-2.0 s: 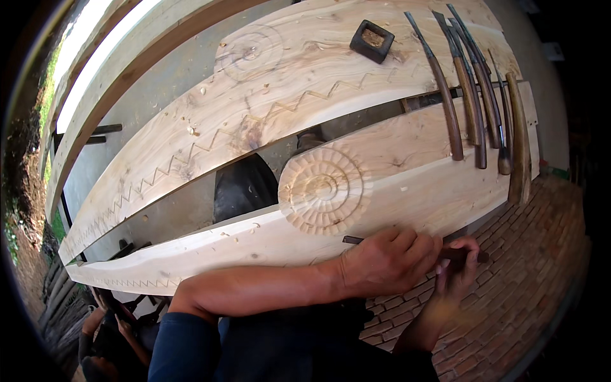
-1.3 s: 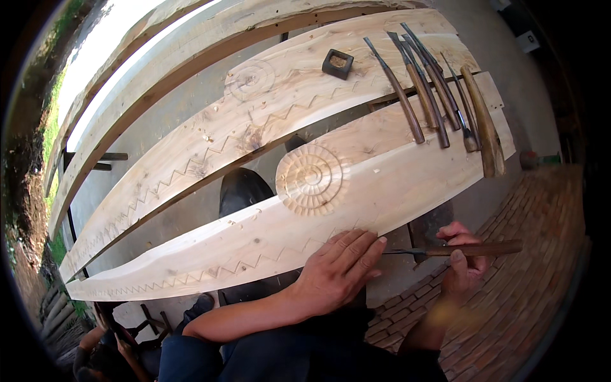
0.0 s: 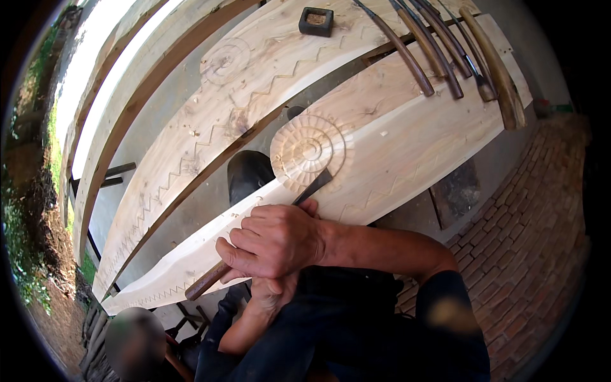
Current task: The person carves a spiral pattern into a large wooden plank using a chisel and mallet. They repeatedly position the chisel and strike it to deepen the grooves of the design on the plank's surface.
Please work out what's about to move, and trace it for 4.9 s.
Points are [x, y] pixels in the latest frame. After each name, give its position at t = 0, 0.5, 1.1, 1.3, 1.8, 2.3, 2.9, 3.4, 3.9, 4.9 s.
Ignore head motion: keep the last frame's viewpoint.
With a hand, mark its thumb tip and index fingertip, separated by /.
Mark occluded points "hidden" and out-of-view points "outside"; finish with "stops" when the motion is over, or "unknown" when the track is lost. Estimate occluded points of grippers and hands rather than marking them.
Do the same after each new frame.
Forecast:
flat chisel with dark wooden handle: [258, 236] [260, 238] [259, 237] [259, 238] [259, 234] [261, 234] [260, 234] [262, 227] [259, 234] [441, 153]
left hand: [280, 292]/[286, 202] [277, 294]/[282, 206] [279, 286]/[277, 218] [282, 288]/[279, 217] [286, 282]/[281, 208] [285, 284]/[277, 218] [287, 280]/[276, 215] [290, 275]/[279, 214] [291, 282]/[271, 220] [275, 275]/[267, 254]
right hand: [234, 266]/[241, 248] [239, 267]/[243, 250] [238, 269]/[246, 251] [239, 265]/[249, 251] [240, 263]/[244, 246] [244, 258]/[246, 244] [243, 261]/[246, 245] [243, 256]/[245, 237] [240, 264]/[241, 244] [431, 134]/[431, 130]

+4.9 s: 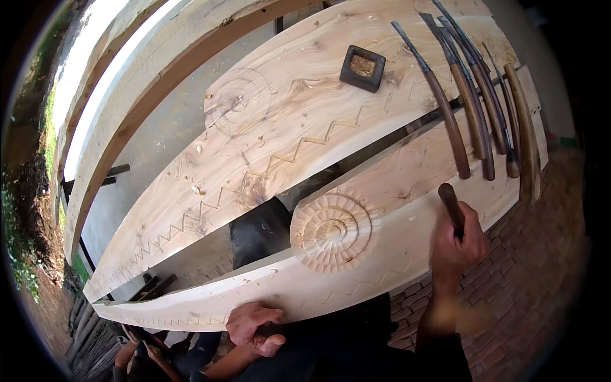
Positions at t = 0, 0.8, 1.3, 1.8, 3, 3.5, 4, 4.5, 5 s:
flat chisel with dark wooden handle: [459, 229] [457, 217] [485, 253] [488, 276] [412, 275] [410, 269] [411, 270] [405, 267] [412, 273]
left hand: [288, 335]/[278, 310] [281, 309]/[269, 298] [377, 353]/[382, 342] [367, 326]/[371, 308] [412, 293]/[426, 279] [419, 296]/[410, 281] [419, 299]/[412, 281] [418, 294]/[410, 278] [421, 301]/[412, 285]
right hand: [454, 206]/[456, 204] [453, 199]/[455, 194] [475, 231]/[481, 227] [489, 253]/[479, 249] [440, 298]/[445, 281] [439, 292]/[443, 280] [439, 294]/[442, 282] [436, 290]/[438, 279] [441, 297]/[443, 288]

